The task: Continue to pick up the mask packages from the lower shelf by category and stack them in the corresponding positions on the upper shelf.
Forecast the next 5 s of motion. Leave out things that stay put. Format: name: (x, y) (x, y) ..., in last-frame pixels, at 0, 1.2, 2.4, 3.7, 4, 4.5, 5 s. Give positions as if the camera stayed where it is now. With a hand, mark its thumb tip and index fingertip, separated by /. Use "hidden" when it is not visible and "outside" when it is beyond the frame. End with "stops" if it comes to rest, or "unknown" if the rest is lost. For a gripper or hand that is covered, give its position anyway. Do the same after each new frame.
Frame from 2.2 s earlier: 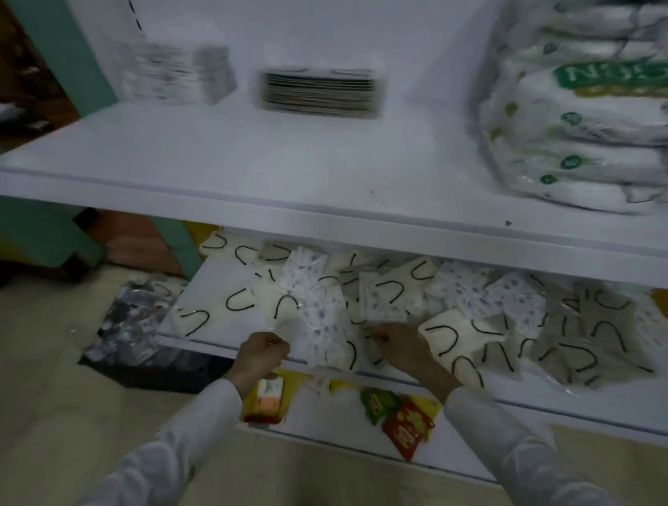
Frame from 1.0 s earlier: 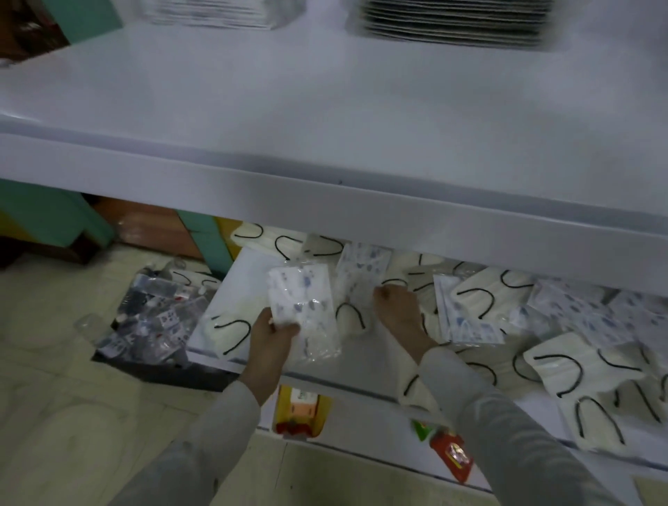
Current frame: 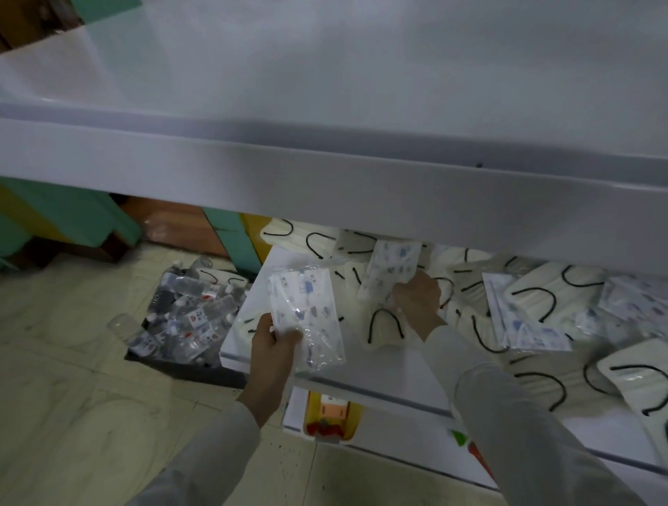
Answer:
blue-patterned white mask package: (308, 316) (437, 363) outside outside outside outside outside
blue-patterned white mask package: (389, 269) (445, 355) outside outside outside outside hidden
left hand: (299, 327)/(291, 308) (410, 381)/(392, 303) outside outside outside outside unknown
right hand: (400, 287)/(407, 286) (519, 365)/(497, 351) outside outside outside outside unknown

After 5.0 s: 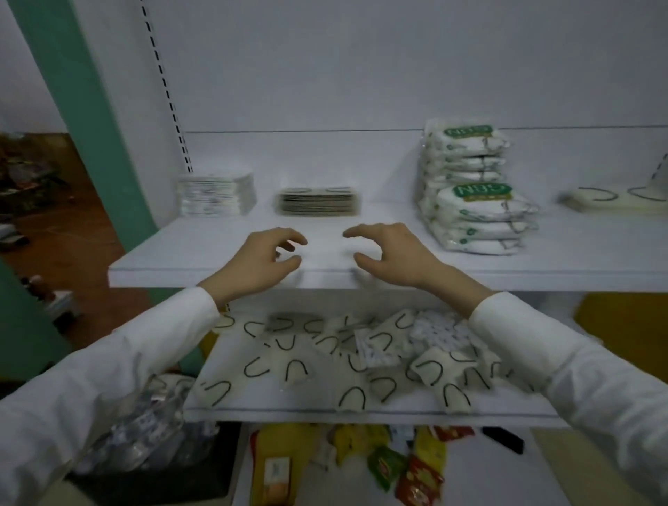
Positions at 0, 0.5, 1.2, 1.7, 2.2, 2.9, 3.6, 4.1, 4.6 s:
cream mask package with black loops: (353, 381) (353, 381) (345, 375) (331, 372) (328, 372) (245, 375) (245, 380) (285, 342) (309, 324)
cream mask package with black loops: (290, 358) (290, 358) (290, 358) (290, 358) (290, 358) (285, 352) (276, 350) (286, 340) (309, 319)
left hand: (300, 253)/(308, 240) (301, 374)/(309, 371) (291, 401)/(298, 399) (302, 391)/(305, 386) (292, 390)/(295, 382) (241, 372)/(240, 364) (237, 362)/(241, 362) (285, 336)/(282, 332) (294, 334)/(280, 316)
right hand: (355, 252)/(344, 230) (391, 362)/(381, 359) (349, 400)/(358, 401) (337, 383)/(340, 397) (330, 386)/(335, 387) (294, 358)/(308, 357) (284, 364)/(290, 352) (299, 356)/(312, 351) (346, 331)/(342, 318)

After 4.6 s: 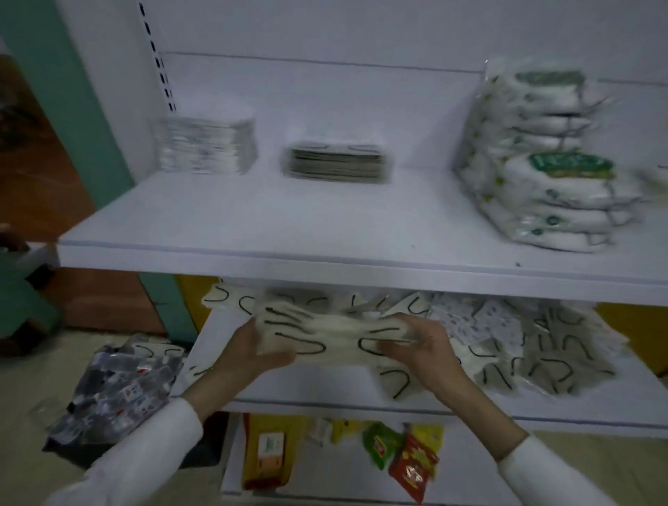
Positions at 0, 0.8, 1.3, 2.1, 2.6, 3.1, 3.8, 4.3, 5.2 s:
cream mask package with black loops: (332, 334) (362, 204) (384, 198) outside outside outside outside outside outside
cream mask package with black loops: (332, 329) (362, 202) (385, 195) outside outside outside outside outside outside
left hand: (313, 348)/(292, 320) (311, 207)/(299, 181) (316, 189)/(314, 183) outside outside outside outside/(666, 163) outside outside
right hand: (377, 343)/(374, 329) (394, 198)/(421, 166) (459, 210)/(466, 203) outside outside outside outside outside outside

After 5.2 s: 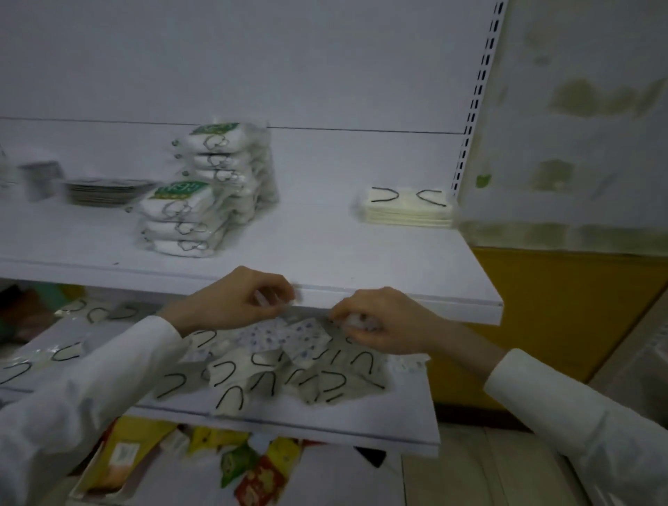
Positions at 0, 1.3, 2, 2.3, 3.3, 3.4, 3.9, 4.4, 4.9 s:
grey mask package with black loops: (310, 376) (310, 376) (321, 383) (306, 389) (315, 369) (318, 367) (320, 388) (335, 377) (321, 343)
grey mask package with black loops: (342, 387) (342, 387) (342, 387) (358, 392) (366, 366) (366, 361) (352, 367) (333, 372) (312, 336)
left hand: (282, 307)/(294, 300) (291, 403)/(298, 399) (320, 383)/(323, 381) (301, 388)/(304, 383) (306, 369)/(312, 355) (307, 368)/(314, 355) (317, 372)/(325, 356) (323, 381)/(332, 362) (294, 333)/(309, 301)
right hand: (344, 327)/(330, 315) (359, 372)/(374, 362) (329, 401)/(332, 393) (376, 395)/(395, 408) (379, 374)/(374, 363) (377, 370)/(372, 360) (374, 368)/(363, 354) (346, 372)/(356, 349) (338, 347)/(324, 336)

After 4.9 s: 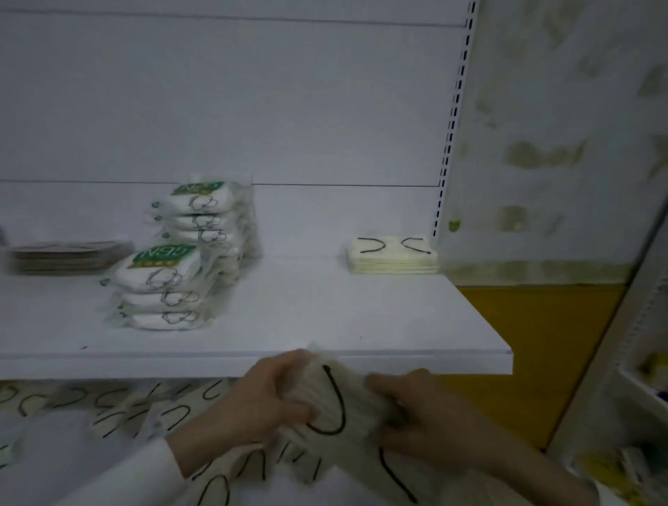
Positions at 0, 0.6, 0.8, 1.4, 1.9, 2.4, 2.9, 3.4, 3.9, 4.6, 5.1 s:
grey mask package with black loops: (353, 426) (341, 290) (340, 291) (220, 297) outside outside (51, 230) (69, 246) stops
grey mask package with black loops: (353, 424) (341, 289) (340, 289) (209, 298) outside outside (41, 227) (64, 243) (70, 243) stops
left hand: (320, 417)/(329, 374) (309, 299)/(302, 270) (301, 296)/(299, 273) (126, 325)/(119, 321) outside outside outside (26, 252)/(31, 242) outside outside outside
right hand: (372, 428)/(358, 417) (382, 291)/(387, 273) (383, 297)/(388, 278) (290, 285)/(289, 287) outside outside (90, 221)/(98, 222) (80, 241)/(105, 240) (35, 235)/(64, 220) outside outside

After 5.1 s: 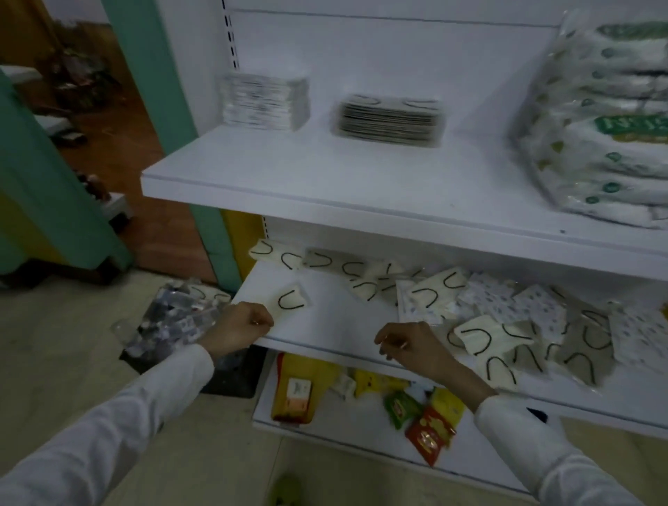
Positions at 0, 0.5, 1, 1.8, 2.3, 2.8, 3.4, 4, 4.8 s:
cream mask package with black loops: (284, 303) (284, 303) (263, 310) (280, 285) (289, 291) (239, 295) (219, 296) (216, 303) (276, 296)
cream mask package with black loops: hidden hidden hidden hidden (257, 286) (235, 296) (215, 296) (212, 304) (274, 297)
cream mask package with black loops: (277, 254) (277, 254) (277, 254) (277, 254) (277, 254) (277, 254) (272, 256) (256, 261) (277, 292)
left hand: (265, 328)/(272, 328) (223, 316)/(227, 319) (217, 314)/(222, 314) (255, 286)/(254, 290) (267, 295)/(268, 292) (240, 292)/(241, 285) (216, 292)/(215, 287) (215, 299)/(211, 291) (280, 295)/(277, 283)
right hand: (386, 347)/(377, 345) (295, 336)/(293, 332) (268, 298)/(265, 280) (289, 276)/(296, 279) (294, 276)/(300, 287) (262, 278)/(264, 287) (283, 257)/(286, 252) (260, 259)/(268, 257) (283, 287)/(303, 256)

